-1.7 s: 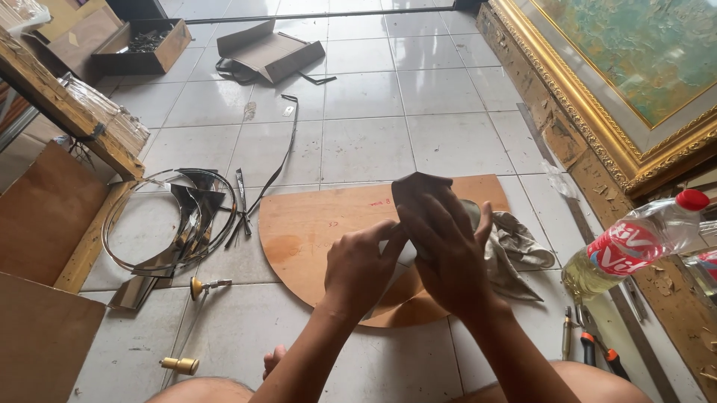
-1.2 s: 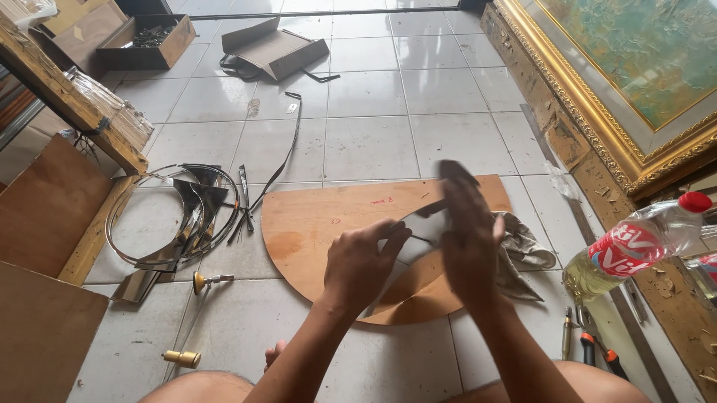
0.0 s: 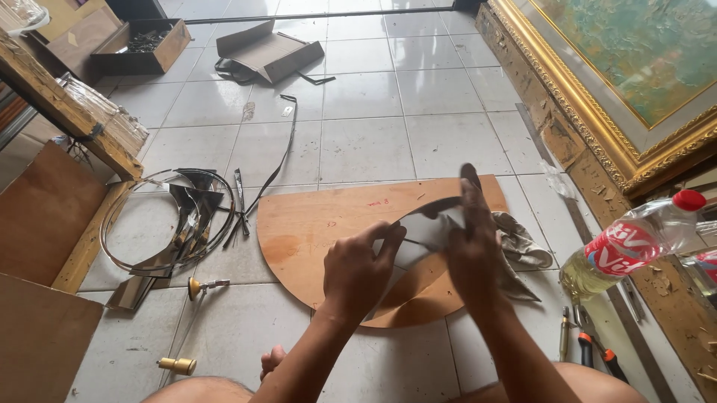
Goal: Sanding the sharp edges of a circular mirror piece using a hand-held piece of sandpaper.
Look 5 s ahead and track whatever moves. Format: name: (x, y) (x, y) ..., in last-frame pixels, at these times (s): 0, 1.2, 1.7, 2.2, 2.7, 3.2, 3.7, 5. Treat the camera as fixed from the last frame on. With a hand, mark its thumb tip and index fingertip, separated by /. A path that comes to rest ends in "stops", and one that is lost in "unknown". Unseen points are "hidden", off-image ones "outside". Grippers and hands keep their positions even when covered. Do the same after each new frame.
dark folded sandpaper: (472, 188) (448, 188) (426, 198) (460, 192) (436, 197) (442, 191) (438, 193) (449, 195)
left hand: (399, 235)/(398, 235) (413, 241)/(408, 248) (409, 242)/(404, 249) (406, 245)/(406, 250) (408, 243)/(407, 244) (408, 241)/(406, 243) (404, 241)/(400, 244) (398, 244)/(398, 244)
right hand: (453, 221)/(467, 182) (441, 236)/(435, 192) (428, 244)/(419, 214) (450, 232)/(444, 198) (438, 244)/(425, 203) (430, 229)/(429, 196) (436, 242)/(423, 202) (445, 242)/(438, 199)

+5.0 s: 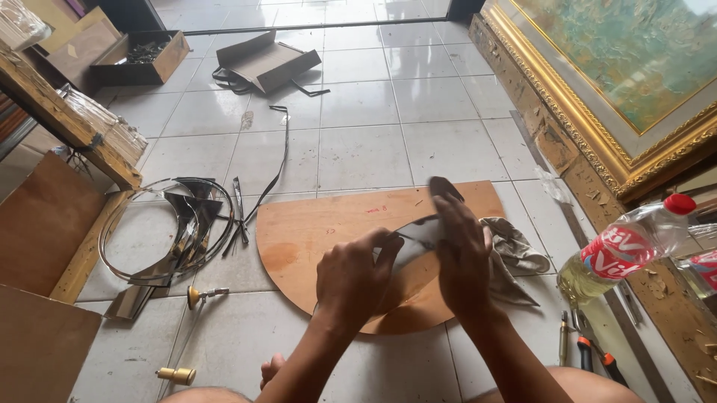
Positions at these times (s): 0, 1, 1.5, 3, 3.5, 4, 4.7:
circular mirror piece: (409, 263) (412, 260) (419, 260) (413, 258) (388, 271) (413, 258) (407, 263)
dark folded sandpaper: (446, 198) (440, 195) (466, 205) (473, 200) (438, 205) (469, 205) (449, 194)
left hand: (396, 247)/(396, 247) (401, 239)/(396, 241) (402, 240)/(393, 244) (395, 236)/(389, 242) (379, 246)/(378, 236) (395, 235)/(391, 239) (398, 236)/(392, 243)
right hand: (443, 244)/(436, 202) (437, 235)/(429, 202) (476, 234)/(465, 205) (460, 225)/(466, 192) (445, 254)/(430, 206) (466, 234)/(469, 199) (431, 241)/(431, 192)

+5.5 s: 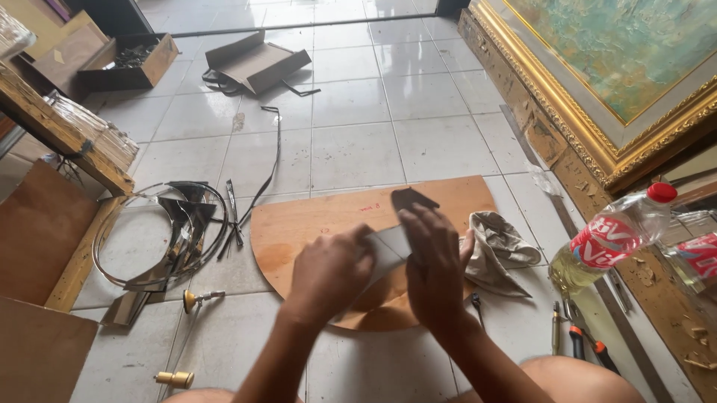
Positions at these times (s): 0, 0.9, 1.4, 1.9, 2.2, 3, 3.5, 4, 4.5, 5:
circular mirror piece: (384, 266) (404, 267) (405, 266) (399, 266) (400, 267) (401, 270) (399, 266) (377, 270) (406, 258) (385, 267)
dark folded sandpaper: (413, 208) (452, 195) (452, 208) (453, 216) (452, 213) (422, 197) (448, 194) (459, 198) (469, 175) (398, 195)
left hand: (371, 255)/(375, 250) (390, 238)/(382, 250) (390, 236)/(383, 249) (368, 240)/(370, 242) (373, 240)/(372, 250) (399, 239)/(386, 254) (387, 235)/(378, 254) (359, 234)/(354, 186) (368, 242)/(357, 241) (377, 222)/(377, 223)
right hand: (414, 255)/(402, 211) (454, 235)/(449, 194) (469, 233)/(457, 226) (456, 241)/(455, 242) (453, 224)/(446, 224) (431, 244)/(406, 202) (437, 242)/(437, 193) (465, 227)/(457, 191) (473, 224)/(464, 172) (406, 241)/(392, 202)

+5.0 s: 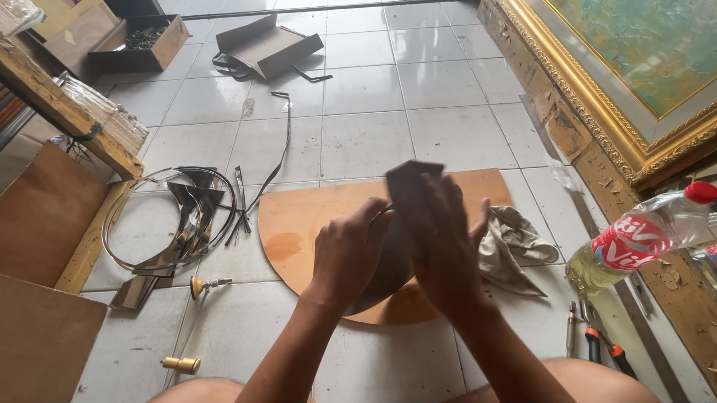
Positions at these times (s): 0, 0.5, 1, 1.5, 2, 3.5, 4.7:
circular mirror piece: (395, 261) (397, 260) (400, 254) (399, 259) (402, 261) (404, 255) (409, 253)
dark folded sandpaper: (412, 186) (412, 183) (461, 184) (427, 186) (443, 191) (446, 191) (472, 184)
left hand: (390, 214)/(389, 215) (397, 222)/(393, 225) (393, 224)/(391, 226) (393, 224)/(390, 230) (392, 246)/(389, 224) (394, 227)/(391, 239) (398, 227)/(395, 242)
right hand: (419, 235)/(405, 193) (407, 233)/(396, 190) (446, 215)/(451, 173) (422, 236)/(409, 190) (438, 228)/(437, 191) (419, 235)/(420, 192) (447, 222)/(457, 181)

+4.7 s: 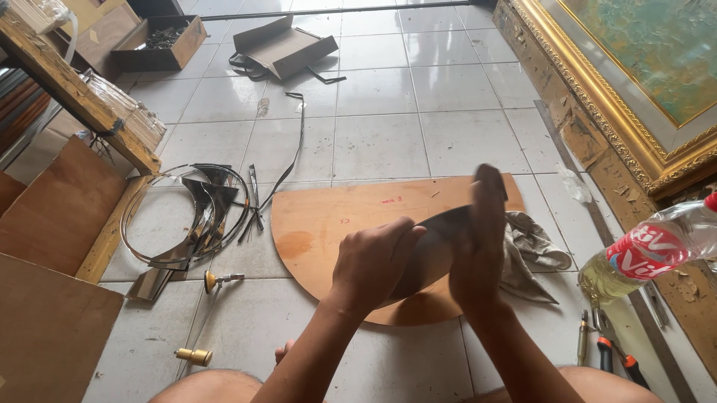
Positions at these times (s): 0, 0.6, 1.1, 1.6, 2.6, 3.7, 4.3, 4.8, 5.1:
dark folded sandpaper: (488, 188) (491, 188) (472, 190) (490, 188) (493, 190) (499, 195) (445, 196) (463, 189) (450, 196)
right hand: (463, 225)/(473, 184) (476, 225)/(482, 183) (445, 232)/(452, 184) (477, 221)/(482, 181) (476, 207)/(470, 190) (482, 219)/(495, 182) (431, 243)/(424, 203) (447, 231)/(443, 190) (435, 243)/(427, 202)

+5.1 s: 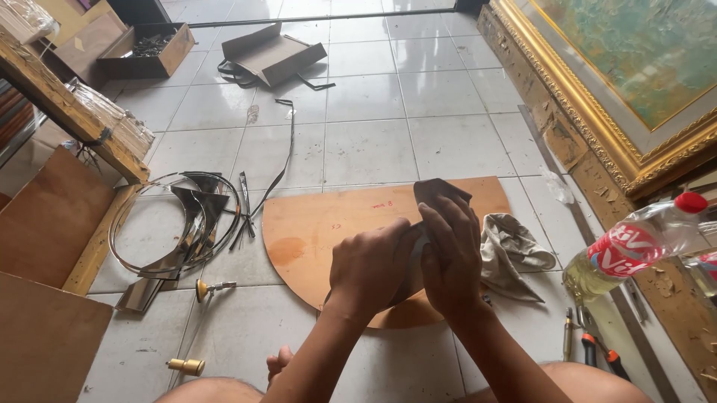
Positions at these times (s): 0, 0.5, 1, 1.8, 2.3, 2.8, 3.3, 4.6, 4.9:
dark folded sandpaper: (440, 199) (429, 201) (469, 202) (476, 221) (472, 215) (479, 220) (475, 212) (471, 206) (467, 199)
left hand: (412, 232)/(402, 246) (403, 232)/(394, 248) (396, 234)/(387, 241) (401, 234)/(393, 248) (400, 239)/(391, 253) (402, 238)/(393, 257) (409, 241)/(397, 252) (401, 238)/(396, 243) (405, 240)/(401, 254)
right hand: (427, 245)/(419, 206) (420, 245)/(407, 206) (460, 237)/(460, 197) (464, 232)/(474, 203) (458, 230)/(472, 197) (461, 242)/(476, 202) (463, 232)/(475, 193) (465, 242)/(469, 199) (458, 244)/(457, 203)

